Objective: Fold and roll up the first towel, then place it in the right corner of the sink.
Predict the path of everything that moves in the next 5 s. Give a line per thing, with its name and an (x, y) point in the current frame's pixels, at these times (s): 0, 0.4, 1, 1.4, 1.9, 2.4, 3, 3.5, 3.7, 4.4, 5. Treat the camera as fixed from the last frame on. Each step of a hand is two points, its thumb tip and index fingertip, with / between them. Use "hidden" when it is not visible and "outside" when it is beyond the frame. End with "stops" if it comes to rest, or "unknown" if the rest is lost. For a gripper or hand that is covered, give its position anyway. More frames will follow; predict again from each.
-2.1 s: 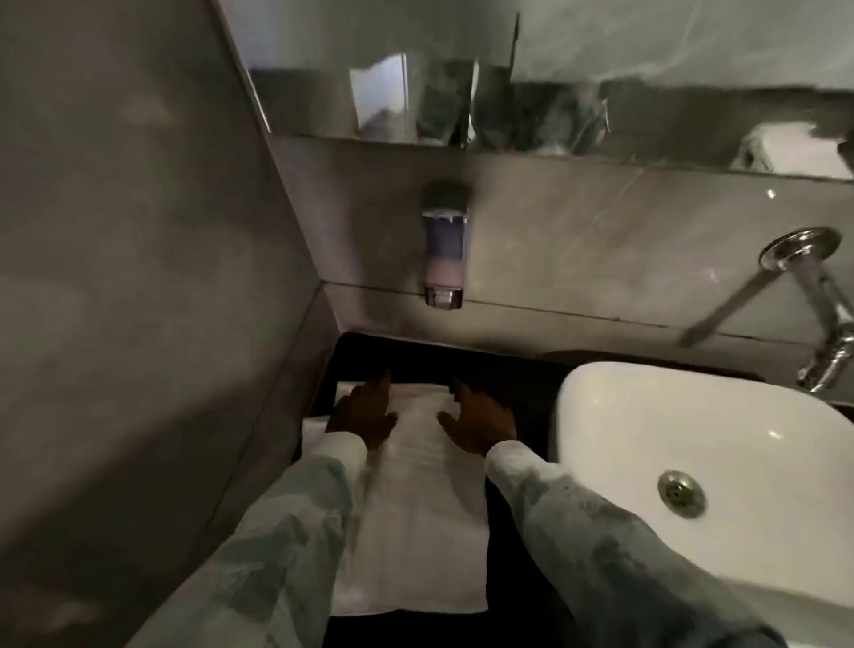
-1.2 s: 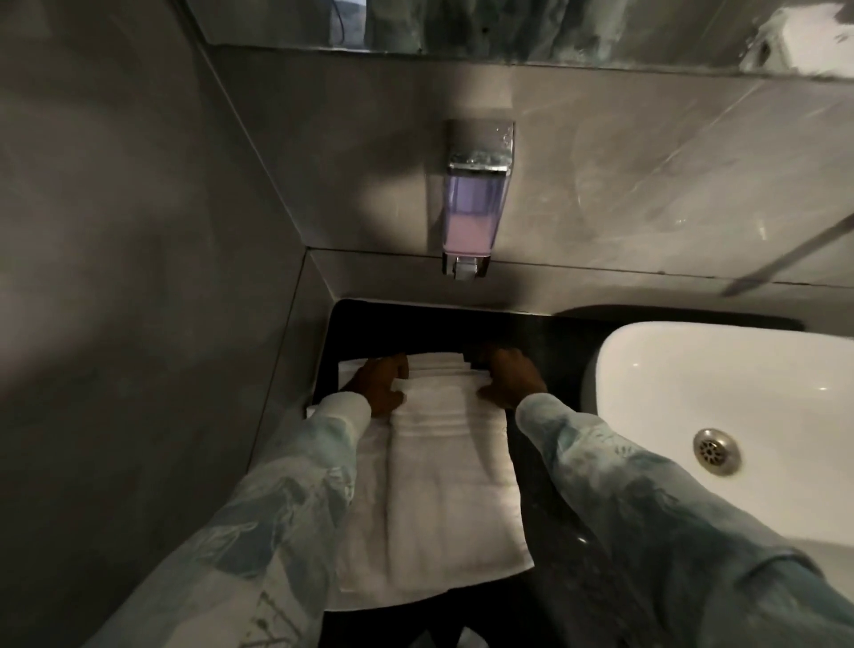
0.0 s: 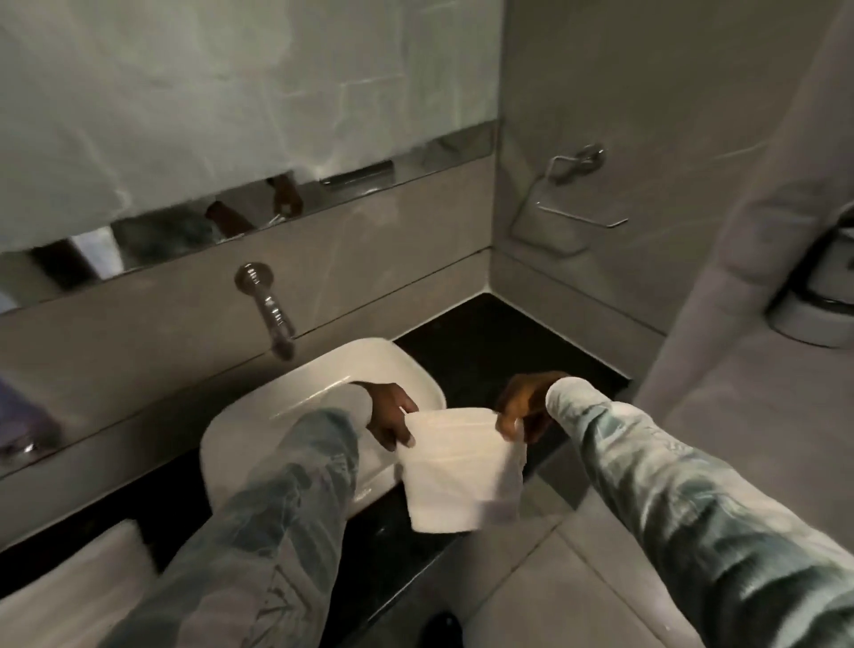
white hand towel: (462, 470) (505, 394) (496, 379) (498, 379) (503, 379) (506, 378) (506, 378) (507, 378) (507, 377) (508, 386) (508, 392)
left hand: (408, 449)/(414, 437) (469, 361)/(474, 356) (464, 334)/(466, 333) (461, 344)/(464, 345) (467, 341)/(472, 336) (461, 362)/(476, 352) (474, 348)/(473, 344) (465, 366)/(478, 357) (476, 352)/(476, 355) (477, 377)/(484, 371) (479, 383)/(479, 376)
right hand: (515, 441)/(504, 434) (544, 365)/(542, 359) (522, 345)/(523, 344) (534, 357)/(522, 342) (520, 347)/(522, 343) (538, 358)/(526, 346) (525, 353)/(528, 347) (529, 362)/(531, 361) (527, 357)/(534, 359) (533, 386)/(530, 377) (528, 386)/(525, 374)

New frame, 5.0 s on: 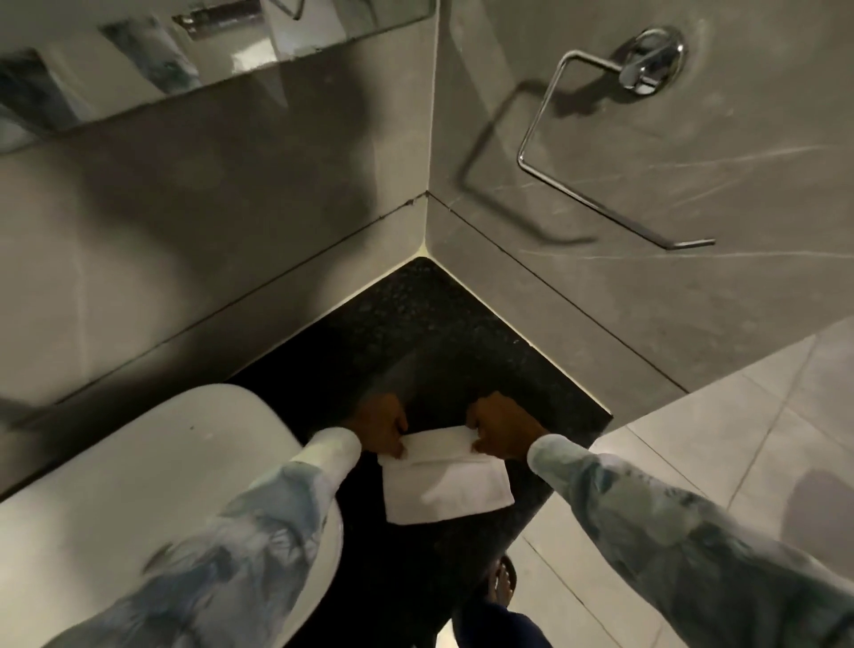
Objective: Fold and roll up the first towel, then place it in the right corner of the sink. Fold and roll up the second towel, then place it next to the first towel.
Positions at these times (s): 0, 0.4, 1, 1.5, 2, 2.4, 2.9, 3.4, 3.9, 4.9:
white hand towel: (444, 474) (453, 486) (444, 501) (452, 529) (434, 368) (427, 309) (427, 292) stops
left hand: (401, 454)/(403, 430) (410, 486)/(410, 465) (425, 510)/(421, 471) (426, 536)/(427, 512) (415, 345)/(421, 332) (417, 274)/(417, 273) (411, 300)/(414, 263) (292, 439)/(249, 397) outside outside
right hand: (475, 448)/(471, 421) (472, 492)/(476, 461) (483, 518)/(481, 495) (500, 570)/(483, 508) (451, 388)/(460, 379) (429, 310)/(442, 296) (442, 309)/(457, 287) (335, 437)/(344, 361) outside outside

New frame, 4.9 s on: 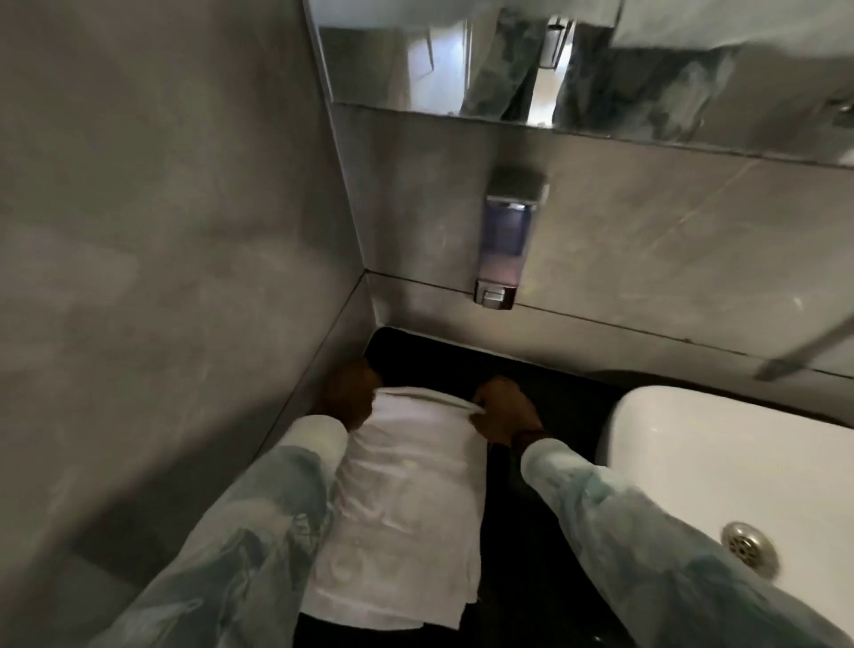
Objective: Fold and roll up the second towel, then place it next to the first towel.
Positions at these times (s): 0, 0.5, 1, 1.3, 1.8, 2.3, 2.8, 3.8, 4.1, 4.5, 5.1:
white hand towel: (404, 508) (515, 623) outside outside outside outside outside outside outside outside outside
left hand: (365, 389)/(373, 385) (493, 615)/(477, 568) outside outside outside outside outside outside outside outside outside
right hand: (475, 419)/(474, 409) outside outside outside outside outside outside outside outside outside outside

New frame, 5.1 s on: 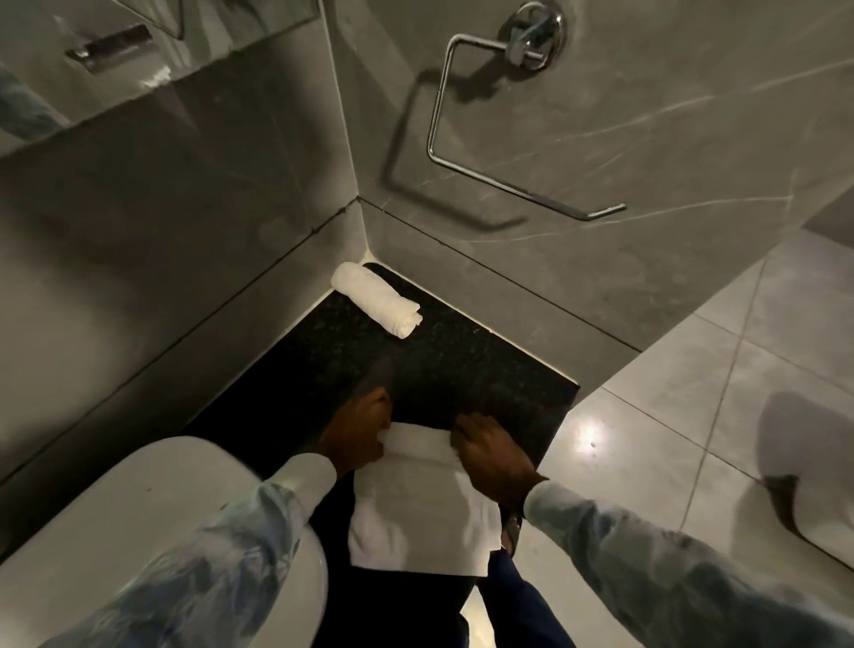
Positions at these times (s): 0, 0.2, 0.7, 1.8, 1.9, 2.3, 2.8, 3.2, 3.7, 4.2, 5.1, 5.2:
white hand towel: (424, 500) (423, 503) (426, 511) (417, 538) (414, 542) (429, 479) (428, 486) (433, 491) (389, 411) (354, 339) (364, 328) (357, 323)
left hand: (380, 443)/(384, 420) (380, 455)/(385, 428) (376, 474)/(385, 447) (373, 568)/(383, 495) (378, 579)/(384, 519) (399, 516)/(402, 468) (404, 519)/(404, 469) (404, 516)/(405, 479) (356, 395)/(368, 367) (332, 299)/(337, 290) (329, 320)/(330, 291) (334, 337)/(323, 307)
right hand: (471, 465)/(460, 445) (470, 473)/(457, 456) (450, 472)/(447, 449) (452, 573)/(456, 521) (455, 581)/(453, 527) (471, 520)/(461, 473) (473, 525)/(464, 472) (478, 532)/(468, 477) (405, 441)/(415, 388) (353, 345)/(365, 312) (363, 339)/(382, 306) (370, 348)/(389, 299)

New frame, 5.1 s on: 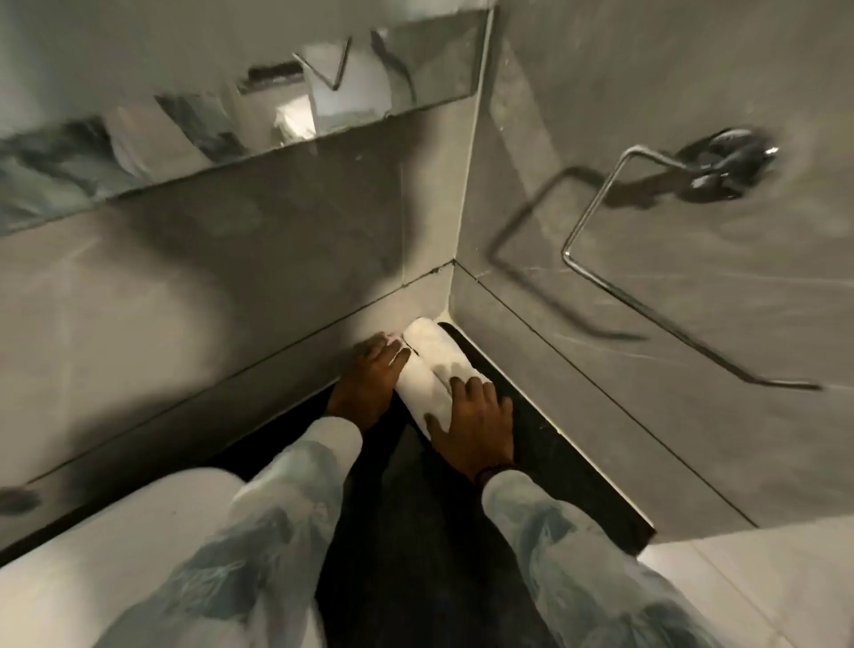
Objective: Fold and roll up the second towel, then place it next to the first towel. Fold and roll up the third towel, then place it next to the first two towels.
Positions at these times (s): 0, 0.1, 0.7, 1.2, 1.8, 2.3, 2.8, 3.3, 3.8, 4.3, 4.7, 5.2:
white hand towel: hidden hidden outside outside outside outside outside outside (470, 622) (471, 628) (467, 631) (473, 615)
left hand: (394, 379)/(403, 348) (398, 404)/(393, 367) outside outside outside unknown
right hand: (427, 413)/(454, 380) (435, 431)/(467, 378) outside outside outside outside outside (554, 647)/(550, 611) (542, 518)/(536, 502) (535, 527)/(541, 530) (535, 536)/(532, 518) (535, 530)/(539, 527)

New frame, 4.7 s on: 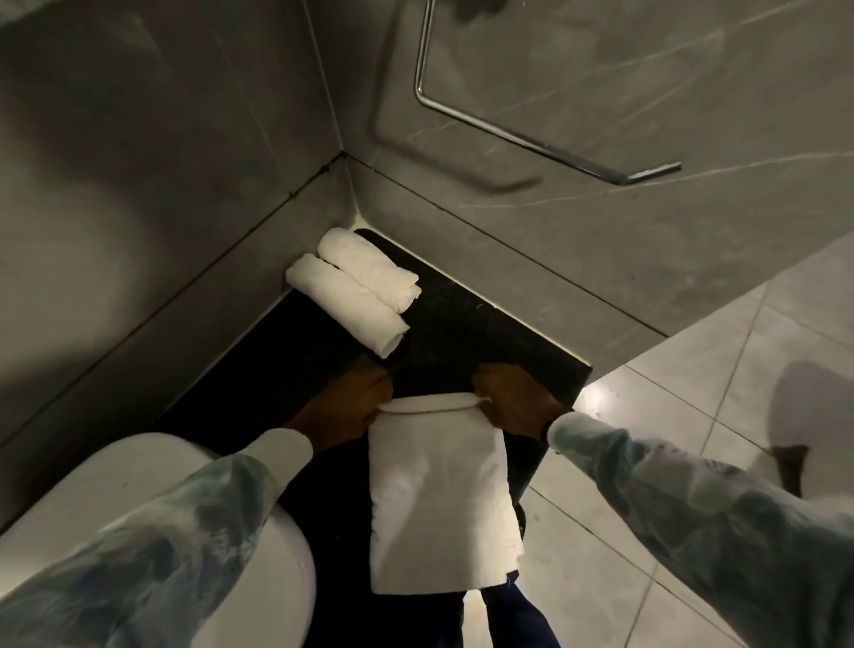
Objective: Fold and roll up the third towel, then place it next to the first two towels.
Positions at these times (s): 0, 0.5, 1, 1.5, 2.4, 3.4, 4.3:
white hand towel: (442, 494) (443, 481) (443, 480) (446, 472) (442, 486) (454, 519) (446, 557)
left hand: (375, 408)/(380, 402) (378, 400)/(381, 398) (385, 412)/(393, 403) (386, 412)/(394, 401) (390, 446)/(392, 426) (400, 527)/(407, 485) (419, 594)/(428, 536)
right hand: (483, 402)/(478, 388) (480, 397)/(485, 394) (492, 412)/(483, 392) (484, 414)/(482, 403) (475, 457)/(474, 445) (479, 523)/(472, 477) (478, 603)/(468, 549)

